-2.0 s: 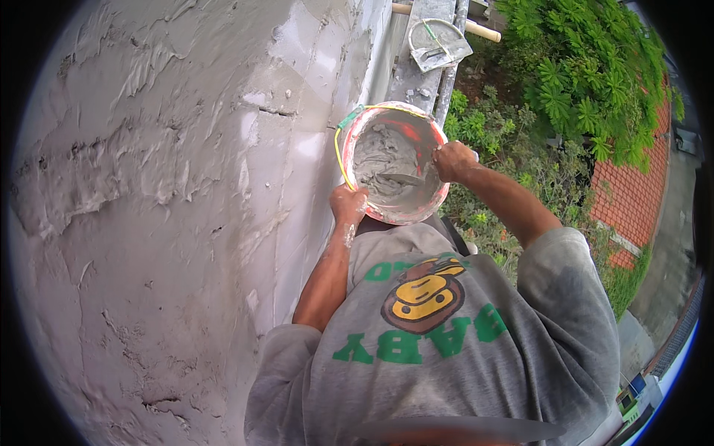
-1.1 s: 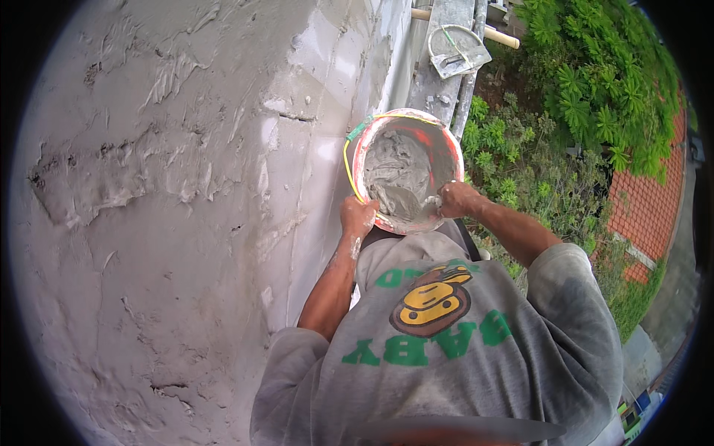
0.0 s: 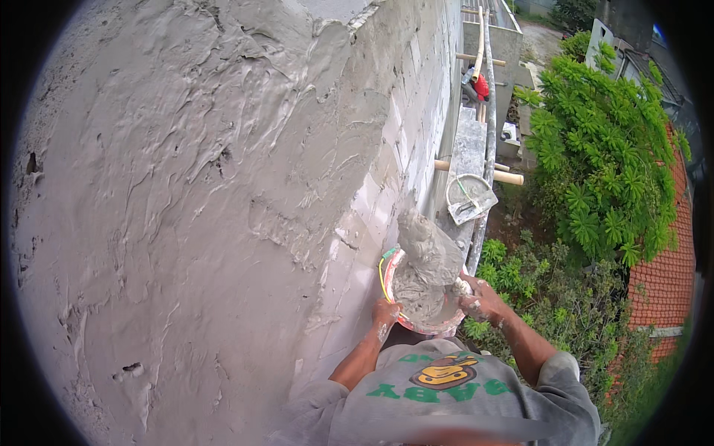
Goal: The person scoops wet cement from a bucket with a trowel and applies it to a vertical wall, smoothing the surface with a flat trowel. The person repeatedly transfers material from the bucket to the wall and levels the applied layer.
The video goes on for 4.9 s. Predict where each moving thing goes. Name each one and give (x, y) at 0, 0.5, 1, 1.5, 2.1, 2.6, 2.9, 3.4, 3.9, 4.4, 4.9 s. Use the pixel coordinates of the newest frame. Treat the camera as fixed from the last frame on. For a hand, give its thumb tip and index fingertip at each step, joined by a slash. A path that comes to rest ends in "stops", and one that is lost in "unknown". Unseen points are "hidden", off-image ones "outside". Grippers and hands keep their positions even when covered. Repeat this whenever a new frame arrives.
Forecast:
orange cement bucket with yellow handle: (424, 295) (428, 287) (429, 291) (436, 294) (430, 287) (428, 286) (426, 280) stops
pointed steel trowel: (437, 256) (378, 70) (344, 72) (373, 58) (317, 91) (337, 61) (308, 71) (374, 152) (313, 153) (355, 186) (357, 27)
right hand: (455, 304)/(453, 282) (383, 135)/(400, 108) (366, 132)/(382, 106) (387, 112)/(397, 93) (363, 150)/(370, 113) (350, 149)/(360, 122) (338, 136)/(356, 102) (385, 208)/(393, 180) (354, 216)/(360, 183) (374, 258)/(375, 228) (367, 70)/(379, 58)

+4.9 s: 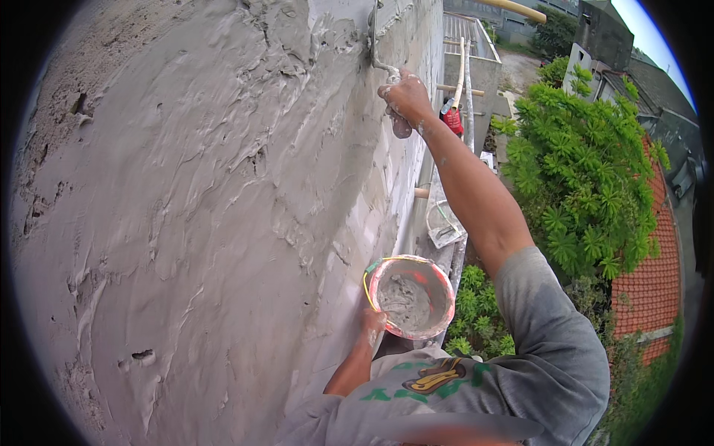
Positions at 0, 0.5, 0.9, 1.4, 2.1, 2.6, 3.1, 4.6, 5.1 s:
pointed steel trowel: (377, 54) (379, 145) (373, 83) (398, 105) (435, 296) (437, 319) (418, 333) (391, 80) (337, 31)
right hand: (382, 92)/(392, 83) (397, 189)/(407, 173) (392, 125)/(402, 114) (412, 163)/(413, 145) (465, 286)/(465, 286) (464, 308)/(464, 305) (446, 335)/(447, 332) (397, 153)/(407, 137) (357, 82)/(375, 64)

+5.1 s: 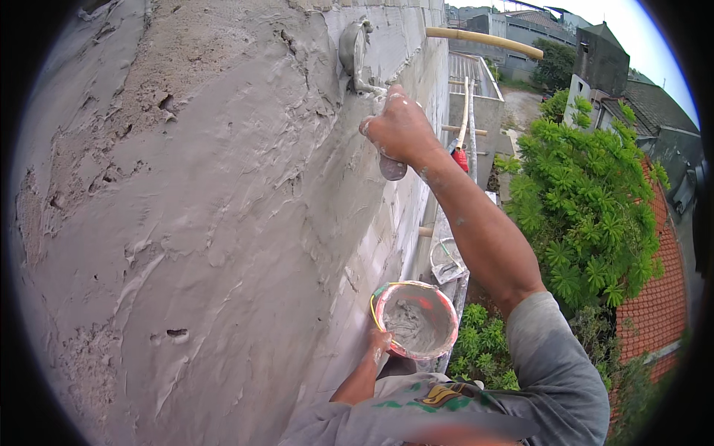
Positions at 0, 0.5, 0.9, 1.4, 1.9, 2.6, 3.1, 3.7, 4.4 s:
pointed steel trowel: (361, 76) (324, 40) (393, 53) (354, 44) (304, 110) (362, 95) (312, 153) (367, 52) (322, 86)
right hand: (377, 121)/(391, 106) (345, 103)/(364, 81) (399, 118)/(416, 99) (385, 96)/(398, 68) (356, 186)/(367, 148) (382, 148)/(395, 123) (357, 225)/(366, 193) (390, 104)/(402, 76) (359, 152)/(369, 112)

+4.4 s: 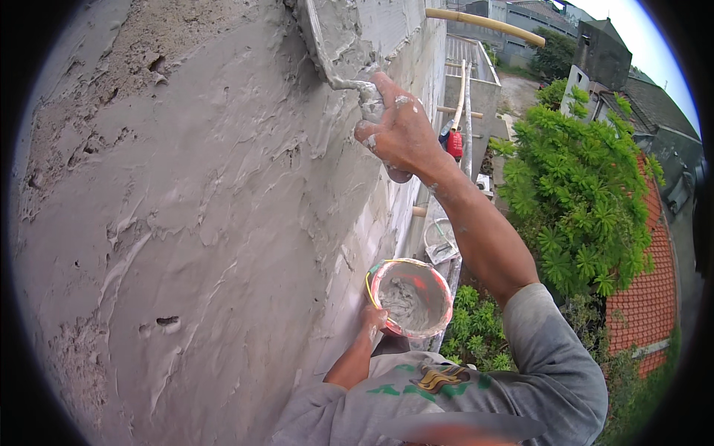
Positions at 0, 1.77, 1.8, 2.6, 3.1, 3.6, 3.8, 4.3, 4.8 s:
orange cement bucket with yellow handle: (412, 299) (411, 302) (412, 303) (410, 303) (410, 302) (413, 311) (410, 304) (411, 306) (410, 313)
pointed steel trowel: (327, 65) (366, 28) (362, 31) (383, 128) (365, 131) (325, 254) (398, 126) (381, 122) (337, 257)
right hand: (362, 129)/(372, 91) (382, 64)/(389, 45) (384, 73)/(390, 49) (391, 184)/(392, 161) (381, 182)/(385, 160) (381, 273)/(374, 245) (402, 180)/(398, 158) (397, 168)/(397, 145) (390, 284)/(384, 262)

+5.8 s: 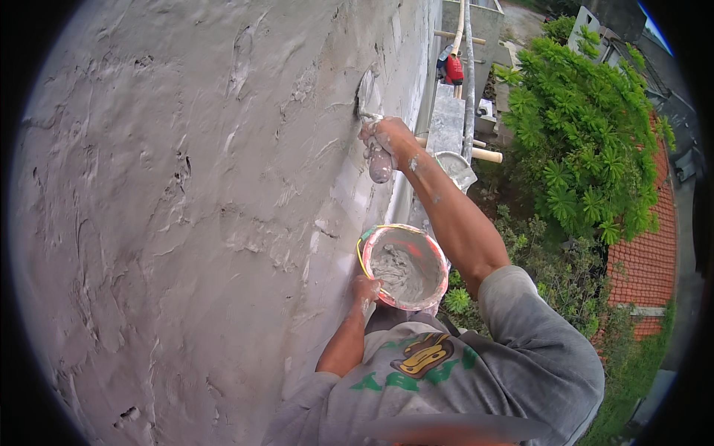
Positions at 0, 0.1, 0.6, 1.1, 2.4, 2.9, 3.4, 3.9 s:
orange cement bucket with yellow handle: (405, 268) (403, 266) (409, 268) (401, 267) (439, 268) (445, 277) (443, 287) (453, 269)
pointed steel trowel: (369, 105) (356, 117) (383, 120) (345, 168) (462, 274) (456, 190) (445, 198) (457, 171)
left hand: (380, 284)/(371, 288) (378, 281)/(370, 285) (383, 282)/(373, 284) (376, 280)/(369, 284) (408, 268)/(409, 243) (416, 272)/(411, 261) (410, 281)/(403, 263) (410, 252)/(404, 239)
right hand: (358, 138)/(361, 139) (352, 158)/(357, 154) (386, 153)/(385, 148) (379, 216)/(378, 193) (481, 302)/(485, 292) (457, 238)/(467, 219) (461, 247)/(463, 229) (459, 257)/(465, 227)

